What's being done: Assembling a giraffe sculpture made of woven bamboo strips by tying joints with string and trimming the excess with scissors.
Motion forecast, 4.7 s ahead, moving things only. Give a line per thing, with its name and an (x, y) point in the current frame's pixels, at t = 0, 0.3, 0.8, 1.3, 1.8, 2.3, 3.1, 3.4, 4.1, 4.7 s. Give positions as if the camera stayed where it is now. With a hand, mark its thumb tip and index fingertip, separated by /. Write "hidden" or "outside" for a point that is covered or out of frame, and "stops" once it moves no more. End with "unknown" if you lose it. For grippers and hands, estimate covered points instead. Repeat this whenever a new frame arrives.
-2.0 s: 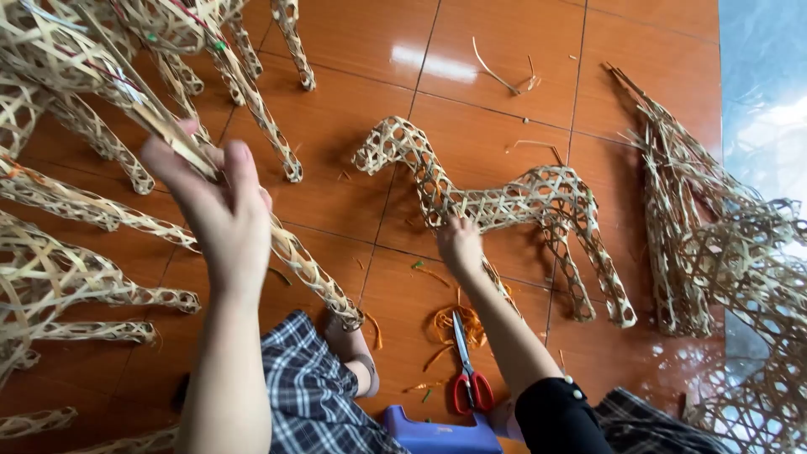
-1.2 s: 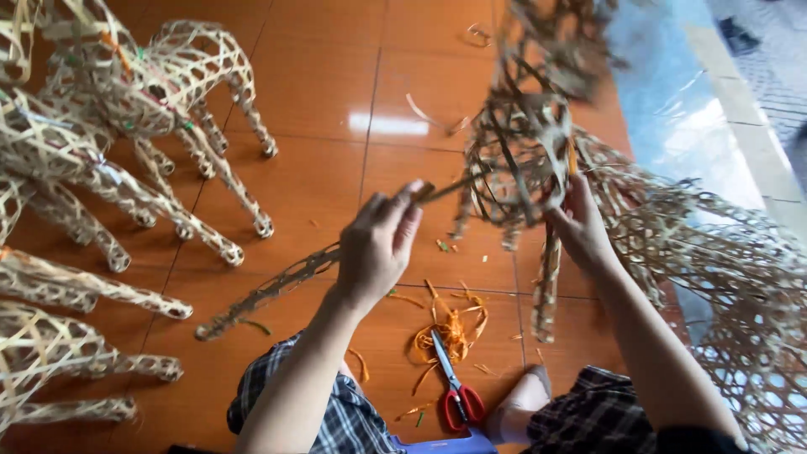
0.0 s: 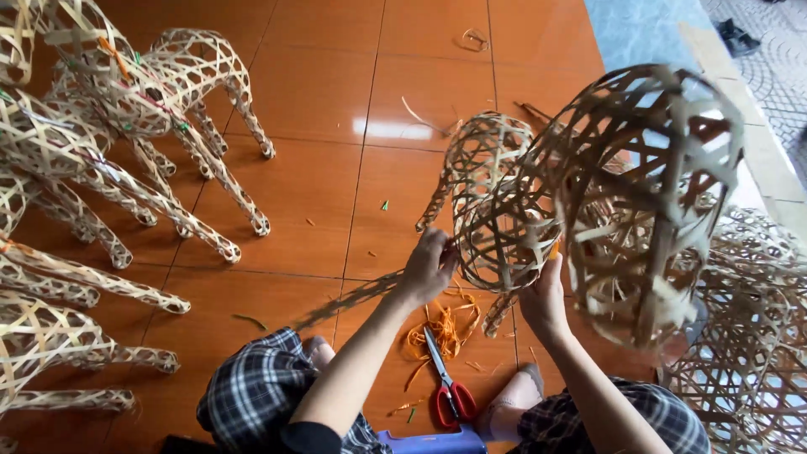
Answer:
woven bamboo giraffe body: (523, 214) (506, 223) (490, 218) (518, 223) (513, 219) (492, 217) (485, 196) (470, 166) (494, 200) (490, 210)
woven bamboo leg piece: (366, 293) (374, 296) (371, 280) (362, 279) (390, 291) (406, 298) (401, 300) hidden hidden hidden
left hand: (456, 253)/(452, 249) (437, 253)/(427, 248) (436, 258)/(438, 254) (440, 258)/(431, 255) (443, 251)/(447, 268) (437, 244)/(439, 269) (435, 249)/(427, 264) (444, 255)/(448, 259) (439, 248)/(439, 266) (442, 247)/(439, 268)
right hand: (524, 277)/(537, 263) (501, 277)/(522, 263) (497, 272)/(519, 243) (509, 262)/(531, 249) (509, 272)/(525, 258) (505, 271)/(509, 275) (501, 161)/(522, 82) (447, 177)/(456, 123) (507, 285)/(541, 245) (564, 266)/(557, 258)

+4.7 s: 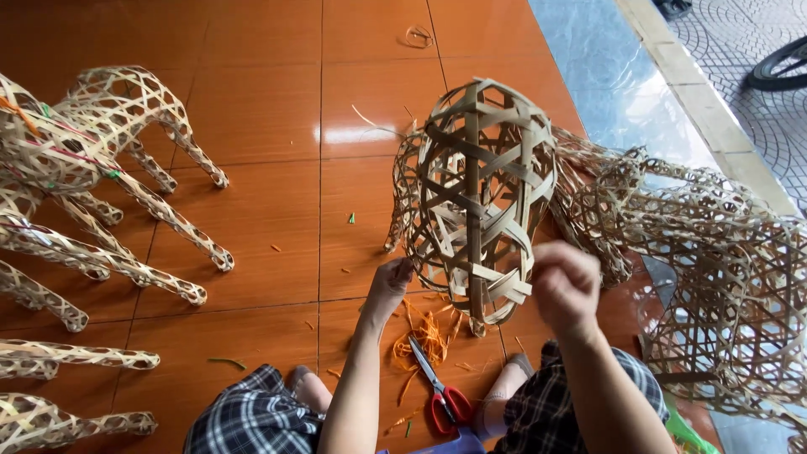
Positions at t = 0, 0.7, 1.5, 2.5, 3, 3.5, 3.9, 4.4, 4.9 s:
woven bamboo giraffe body: (454, 214) (460, 217) (455, 215) (380, 189) (268, 211) (290, 212) (331, 217) (400, 225) (406, 231)
woven bamboo leg piece: hidden (396, 310) (387, 304) (359, 299) (309, 315) (335, 312) (366, 330) (398, 358) (407, 357)
orange string piece: hidden hidden hidden hidden (462, 336) (438, 318) (472, 264) (483, 281) (435, 296)
left hand: (412, 260)/(412, 281) (410, 247)/(420, 276) (402, 242)/(407, 267) (377, 261)/(383, 265) (295, 269)/(305, 269) (313, 269)/(328, 276) (350, 261)/(363, 263) (405, 274)/(414, 276) (406, 270)/(421, 279)
right hand: (530, 271)/(521, 263) (482, 262)/(493, 228) (475, 245)/(487, 215) (442, 294)/(439, 296) (459, 354)/(451, 342) (430, 328)/(431, 330) (472, 271)/(473, 267) (500, 292)/(494, 285) (445, 306)/(447, 310)

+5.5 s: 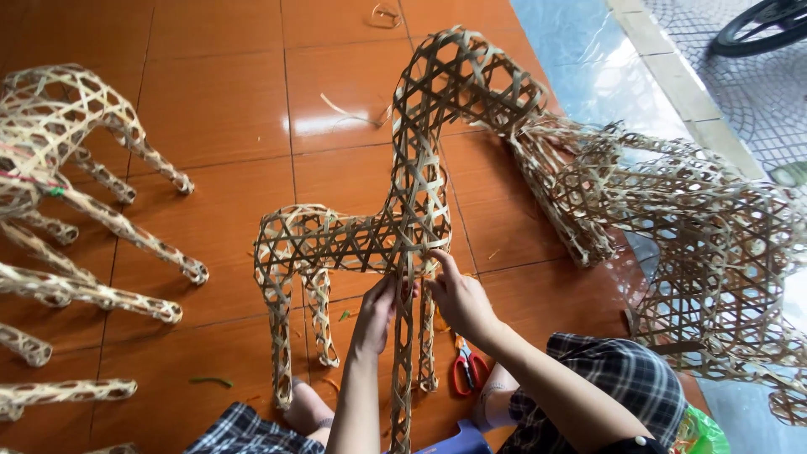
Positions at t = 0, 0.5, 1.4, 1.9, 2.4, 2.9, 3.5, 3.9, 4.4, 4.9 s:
orange string piece: (425, 271) (422, 269) (407, 280) (408, 290) (422, 280) (401, 282) (405, 277) (399, 288) (393, 299) (398, 281)
left hand: (396, 275)/(414, 279) (404, 289)/(413, 273) (394, 283)/(391, 298) (420, 294)/(415, 289) (410, 285)/(409, 291) (406, 290)/(409, 283) (395, 278)/(396, 273) (388, 285)/(396, 275) (393, 287)/(390, 302) (397, 281)/(397, 293)
right hand: (433, 284)/(433, 254) (420, 280)/(415, 281) (419, 290)/(419, 298) (414, 296)/(415, 300) (439, 287)/(451, 302) (409, 281)/(406, 277) (409, 280)/(399, 267) (418, 279)/(413, 285) (419, 274)/(423, 281) (406, 294)/(401, 289)

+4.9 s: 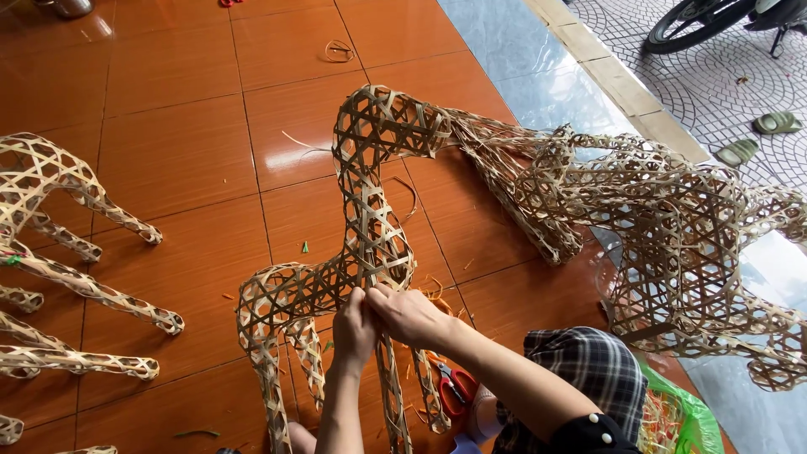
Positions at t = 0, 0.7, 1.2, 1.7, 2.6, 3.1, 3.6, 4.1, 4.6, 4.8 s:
woven bamboo giraffe body: (362, 259) (354, 254) (347, 257) (352, 258) (358, 259) (346, 260) (308, 229) (329, 241) stops
woven bamboo leg piece: (390, 378) (385, 372) (381, 379) (385, 382) (390, 382) (381, 392) (356, 352) (367, 336) stops
red-handled scissors: (446, 377) (446, 377) (446, 377) (446, 377) (446, 377) (446, 377) (446, 377) (444, 369) (434, 359) (429, 389)
orange string piece: (372, 300) (375, 300) (368, 302) (369, 302) (378, 303) (362, 321) (361, 322) (376, 304) stops
left hand: (371, 300)/(373, 312) (371, 305)/(372, 304) (366, 302)/(370, 301) (366, 306)/(333, 273) (373, 313)/(378, 322) (363, 310)/(359, 333) (330, 309)/(329, 324) (346, 317)/(342, 332) (347, 316)/(350, 317) (348, 315)/(357, 317)
right hand: (380, 312)/(374, 308) (380, 306)/(383, 306) (374, 309)/(376, 311) (374, 305)/(370, 302) (384, 283)/(385, 263) (367, 366)/(351, 345) (368, 396)/(371, 375) (453, 393)/(452, 375) (425, 371)/(443, 360) (420, 391)/(428, 402)

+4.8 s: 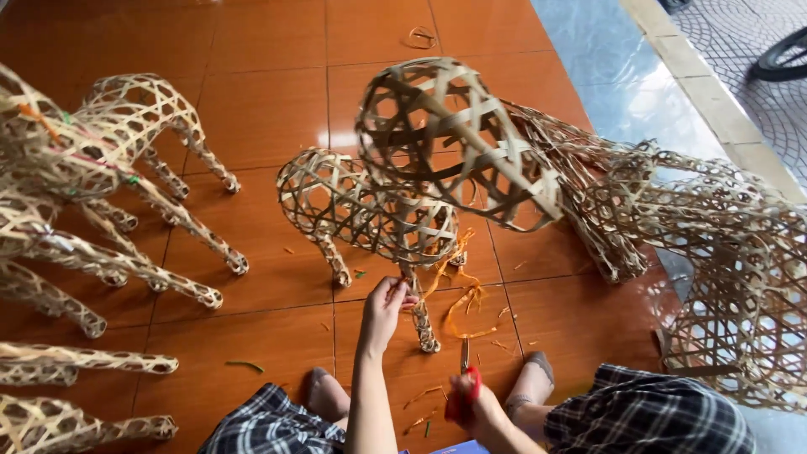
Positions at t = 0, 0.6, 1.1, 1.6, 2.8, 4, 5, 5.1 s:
woven bamboo giraffe body: (403, 208) (404, 214) (423, 215) (430, 240) (425, 240) (446, 232) (400, 237) (399, 240)
woven bamboo leg piece: (419, 309) (421, 314) (442, 299) (463, 317) (456, 305) (475, 312) (441, 300) (441, 301)
red-handled scissors: (464, 376) (449, 322) (453, 337) (552, 345) (501, 353) stops
orange string piece: (431, 285) (432, 286) (438, 293) (423, 313) (450, 341) hidden hidden hidden
bundle of orange strings: (467, 300) (467, 300) (467, 300) (467, 300) (467, 300) (550, 324) (519, 317) (519, 317)
left hand: (404, 286)/(411, 290) (403, 285)/(412, 295) (412, 292)/(420, 300) (427, 308)/(431, 317) (457, 344)/(453, 349) (456, 272)/(439, 269) (430, 260)/(417, 244) (429, 259)/(418, 236)
right hand: (454, 376)/(460, 388) (437, 335)/(443, 326) (434, 352)/(443, 339) (536, 355)/(535, 330) (465, 353)/(452, 331) (699, 317)/(674, 305) (431, 321)/(441, 316) (434, 320)/(442, 314)

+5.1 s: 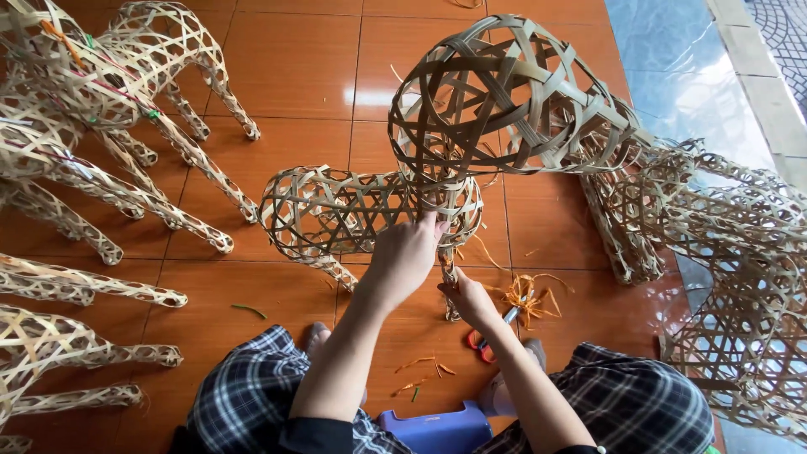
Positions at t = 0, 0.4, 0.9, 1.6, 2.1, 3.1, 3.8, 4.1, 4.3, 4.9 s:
woven bamboo giraffe body: (416, 202) (419, 200) (417, 194) (406, 189) (405, 203) (413, 206) (440, 195) (434, 199) stops
woven bamboo leg piece: (449, 269) (450, 272) (450, 271) (434, 270) (441, 288) (445, 298) (447, 348) (442, 351) stops
orange string piece: hidden hidden hidden hidden (463, 247) (443, 230) (452, 238) (445, 241) (445, 241) (438, 247)
left hand: (443, 224)/(436, 200) (446, 214)/(450, 220) (446, 217)/(447, 221) (430, 216)/(433, 216) (428, 224)/(432, 220) (438, 231)/(443, 231) (439, 221)/(429, 233) (426, 226)/(425, 244) (427, 227)/(429, 235) (414, 228)/(417, 238)
right hand: (439, 286)/(448, 282) (437, 292)/(448, 281) (442, 310)/(448, 304) (454, 274)/(465, 288) (477, 250)/(472, 244) (450, 239)/(441, 242) (458, 247)/(450, 224) (450, 254)/(441, 217) (446, 257)/(439, 217) (441, 264)/(436, 221)

